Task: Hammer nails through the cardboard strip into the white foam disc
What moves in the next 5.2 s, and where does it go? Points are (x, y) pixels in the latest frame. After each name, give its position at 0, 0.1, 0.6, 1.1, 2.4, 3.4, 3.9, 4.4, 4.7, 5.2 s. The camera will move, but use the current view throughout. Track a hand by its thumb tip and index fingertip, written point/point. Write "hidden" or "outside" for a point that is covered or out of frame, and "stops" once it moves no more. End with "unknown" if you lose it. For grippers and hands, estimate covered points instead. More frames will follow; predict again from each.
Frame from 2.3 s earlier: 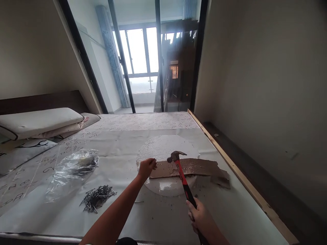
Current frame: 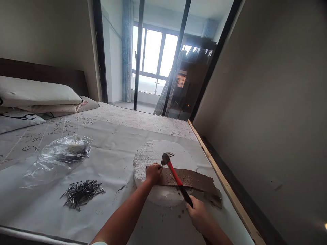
claw hammer with red and black handle: (178, 182) (179, 184) (180, 181) (187, 189) (190, 187) (185, 186) (183, 186) (187, 179) (184, 182) (182, 183)
left hand: (161, 169)/(164, 170) (161, 170)/(164, 171) (150, 157)/(153, 151) (126, 207)/(128, 214) (165, 165)/(166, 166) (165, 168)/(167, 170) (165, 169)/(166, 171) (164, 170)/(166, 172) (163, 172)/(165, 173) (148, 168)/(152, 162)
right hand: (185, 201)/(185, 206) (185, 201)/(185, 207) (183, 203)/(184, 208) (185, 206)/(183, 215) (188, 203)/(186, 210) unknown

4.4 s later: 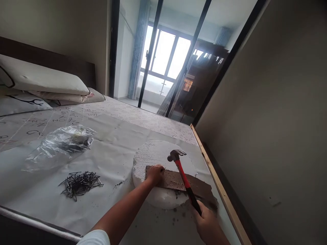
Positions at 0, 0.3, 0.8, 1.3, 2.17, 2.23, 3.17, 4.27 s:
claw hammer with red and black handle: (186, 184) (184, 186) (181, 186) (146, 226) stops
left hand: (164, 172)/(165, 173) (162, 173)/(164, 174) (149, 167)/(153, 162) (134, 183)/(136, 177) (156, 189)/(161, 189) (156, 188)/(160, 188) (152, 183)/(156, 179) (166, 193)/(169, 193)
right hand: (188, 206)/(187, 213) (188, 207)/(188, 215) (182, 207)/(180, 215) (165, 242)/(161, 238) (174, 192)/(170, 191) (174, 185)/(171, 186) unknown

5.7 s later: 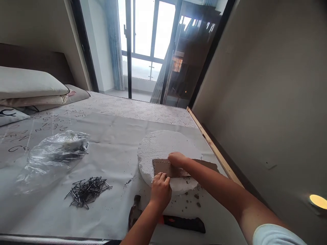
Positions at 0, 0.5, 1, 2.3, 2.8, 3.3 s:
left hand: (166, 185)/(171, 180) (167, 186)/(170, 182) (167, 186)/(171, 182) (171, 175)/(175, 186) (167, 178)/(173, 177) (163, 178)/(168, 173)

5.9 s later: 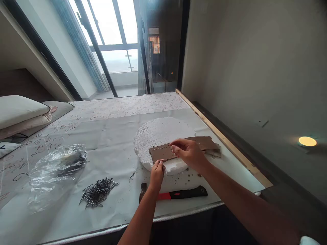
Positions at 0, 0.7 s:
left hand: (163, 160)/(165, 161) (155, 157)/(159, 156)
right hand: (170, 151)/(167, 152) (160, 152)/(160, 148)

